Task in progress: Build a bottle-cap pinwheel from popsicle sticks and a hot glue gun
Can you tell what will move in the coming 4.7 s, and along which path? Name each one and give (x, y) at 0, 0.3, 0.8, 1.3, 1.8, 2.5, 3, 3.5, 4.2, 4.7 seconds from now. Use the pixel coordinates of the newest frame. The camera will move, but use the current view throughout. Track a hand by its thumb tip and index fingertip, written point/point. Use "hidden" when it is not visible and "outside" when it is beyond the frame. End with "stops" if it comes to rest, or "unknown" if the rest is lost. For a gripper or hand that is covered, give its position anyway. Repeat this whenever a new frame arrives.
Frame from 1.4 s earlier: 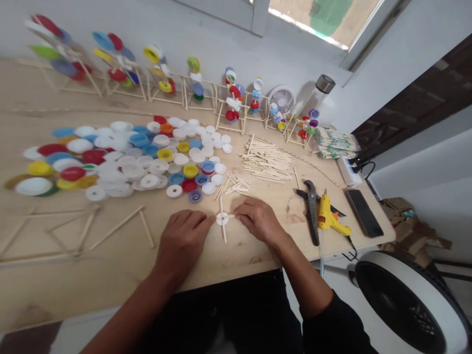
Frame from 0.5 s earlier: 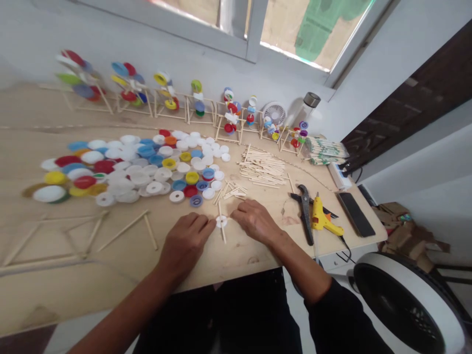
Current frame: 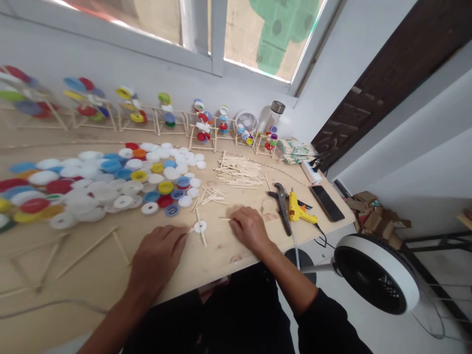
yellow hot glue gun: (296, 208) (296, 208) (294, 206) (295, 206) (298, 206) (279, 211) (219, 246) (217, 242) stops
short wooden stick: (190, 230) (190, 236) (191, 233) hidden hidden (182, 229) (179, 228) stops
left hand: (182, 237)/(188, 234) (182, 243)/(187, 242) (184, 240)/(190, 236) (191, 239)/(200, 233) (192, 238)/(200, 234) (183, 232)/(182, 231) (182, 226)/(178, 241) stops
right hand: (232, 220)/(230, 222) (233, 220)/(232, 221) (306, 221)/(301, 209) (302, 217)/(297, 206) (301, 216)/(299, 206) (270, 221)/(268, 216) (217, 259)/(222, 260) (214, 255)/(223, 257) stops

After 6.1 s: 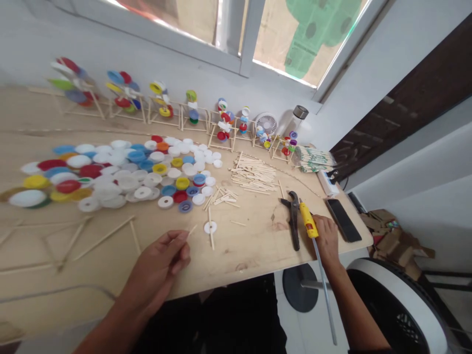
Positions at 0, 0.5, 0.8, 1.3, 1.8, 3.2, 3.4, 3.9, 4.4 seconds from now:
short wooden stick: (192, 230) (187, 231) (188, 235) (196, 244) (195, 244) (219, 224) stops
left hand: (192, 232)/(186, 240) (189, 231)/(183, 242) (191, 236)/(184, 249) (192, 245)/(193, 259) (186, 246)/(190, 260) (204, 235)/(209, 228) stops
right hand: (313, 227)/(308, 221) (313, 229)/(310, 213) (258, 247)/(251, 244) (195, 253)/(195, 263) (189, 252)/(195, 259) (229, 227)/(225, 229) (227, 226)/(223, 230) stops

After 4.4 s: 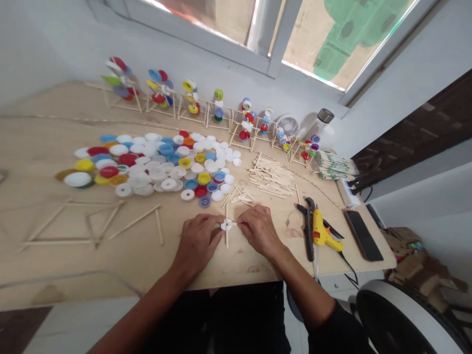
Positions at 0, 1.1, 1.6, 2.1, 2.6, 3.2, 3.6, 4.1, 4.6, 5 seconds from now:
short wooden stick: (234, 223) (235, 223) (235, 222) (234, 223) (234, 223) (238, 220) (236, 218) (220, 216) (220, 216) (224, 218)
short wooden stick: (252, 225) (252, 225) (252, 225) (252, 225) (252, 225) (252, 225) (252, 224) (252, 223) (241, 225) (241, 227)
left hand: (220, 230)/(224, 225) (219, 230)/(225, 225) (219, 231)/(225, 225) (219, 231)/(225, 226) (220, 231)/(226, 226) (222, 233)/(223, 228) (214, 227)/(224, 222) (217, 240)/(223, 233) (219, 235)/(225, 228) (217, 224)/(226, 219)
right hand: (240, 224)/(237, 227) (239, 222)/(238, 226) (238, 222)/(238, 227) (238, 221)/(240, 228) (239, 221)/(239, 228) (257, 231)/(252, 232) (259, 227)/(259, 229) (261, 229)/(259, 233) (248, 230)/(245, 233) (246, 231)/(242, 233)

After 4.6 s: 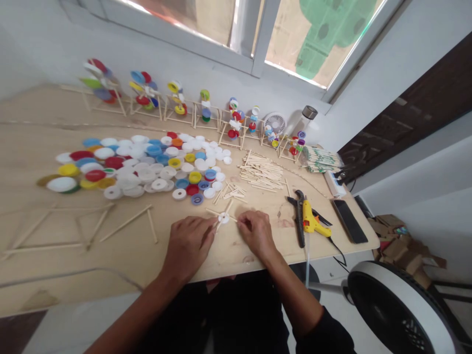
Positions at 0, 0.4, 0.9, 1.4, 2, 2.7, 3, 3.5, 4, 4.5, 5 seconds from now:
left hand: (213, 229)/(218, 222) (210, 218)/(219, 214) (212, 219)/(220, 219) (212, 222)/(221, 220) (209, 225)/(223, 221) (206, 222)/(220, 214) (205, 222)/(216, 217) (207, 224)/(219, 220) stops

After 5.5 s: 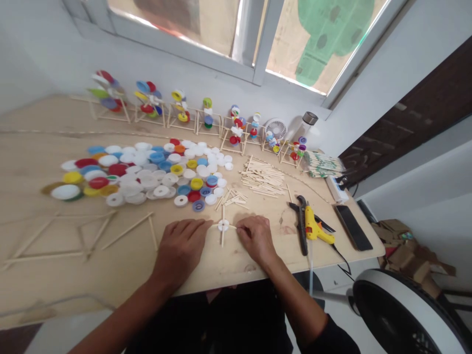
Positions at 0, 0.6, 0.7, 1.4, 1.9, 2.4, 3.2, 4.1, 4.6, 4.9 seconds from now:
left hand: (203, 233)/(214, 225) (197, 232)/(205, 226) (198, 229)/(207, 227) (208, 225)/(218, 223) (208, 225)/(217, 226) (208, 227)/(219, 225) (207, 231)/(219, 228) stops

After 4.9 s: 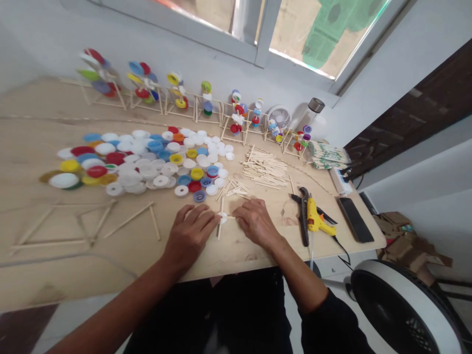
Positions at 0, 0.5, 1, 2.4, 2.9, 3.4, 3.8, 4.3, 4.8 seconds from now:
yellow hot glue gun: (316, 219) (316, 219) (316, 219) (312, 215) (314, 216) (332, 208) (263, 240) (244, 249) (244, 246)
short wooden stick: (232, 216) (231, 217) (232, 218) (224, 205) (235, 224) (218, 227) (209, 224) stops
left hand: (210, 224)/(223, 221) (200, 224)/(214, 215) (200, 237)/(209, 229) (233, 223)/(237, 227) (233, 228)/(242, 224) (221, 230)/(209, 231) (210, 227)/(199, 230) stops
right hand: (237, 217)/(233, 221) (238, 219)/(234, 221) (237, 220)/(235, 221) (322, 229)/(315, 216) (317, 227)/(315, 216) (320, 219)/(317, 211) (256, 252)/(256, 257) (238, 259)/(243, 260) (238, 256)/(245, 260)

